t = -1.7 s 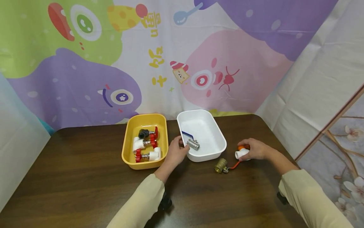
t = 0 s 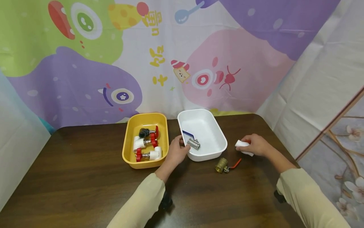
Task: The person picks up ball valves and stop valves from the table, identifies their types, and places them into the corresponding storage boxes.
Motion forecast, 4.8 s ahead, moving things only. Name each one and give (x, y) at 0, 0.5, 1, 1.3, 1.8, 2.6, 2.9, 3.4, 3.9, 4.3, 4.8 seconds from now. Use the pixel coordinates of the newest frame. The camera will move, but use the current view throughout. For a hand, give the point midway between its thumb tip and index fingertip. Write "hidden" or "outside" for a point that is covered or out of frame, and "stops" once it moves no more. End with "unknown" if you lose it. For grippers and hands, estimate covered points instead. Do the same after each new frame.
white plastic ball valve with orange handle: (244, 147) (242, 141) (238, 137) (235, 134) (230, 131) (219, 128) (214, 126) (209, 125) (204, 125) (201, 125) (198, 124)
right hand: (234, 145) (233, 140) (228, 135) (226, 133) (222, 131) (211, 127) (208, 126) (203, 125) (199, 124) (196, 125) (193, 125)

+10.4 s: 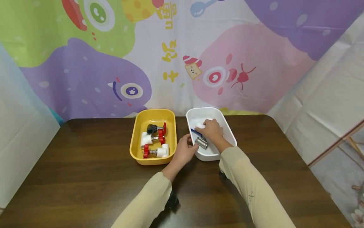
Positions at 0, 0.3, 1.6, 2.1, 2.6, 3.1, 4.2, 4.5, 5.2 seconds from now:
right hand: (197, 127) (197, 126) (199, 124) (202, 123) (208, 124) (213, 126) (224, 137) (226, 142) (233, 148)

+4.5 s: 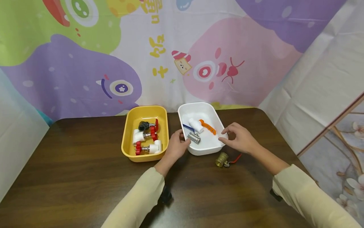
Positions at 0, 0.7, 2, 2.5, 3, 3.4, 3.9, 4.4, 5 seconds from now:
right hand: (217, 136) (224, 142) (217, 155) (215, 158) (215, 160) (215, 159) (216, 158) (219, 157) (220, 157)

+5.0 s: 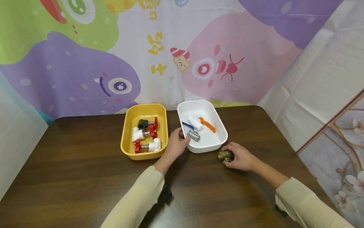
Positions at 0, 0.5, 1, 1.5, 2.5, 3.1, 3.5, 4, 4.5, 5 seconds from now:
brass ball valve with red lever: (226, 155) (227, 153) (232, 148) (236, 138) (217, 126) (206, 122) (201, 121) (199, 120) (202, 117) (206, 116)
right hand: (219, 155) (220, 152) (224, 148) (227, 139) (210, 127) (199, 123) (194, 122) (192, 121) (195, 118) (199, 115)

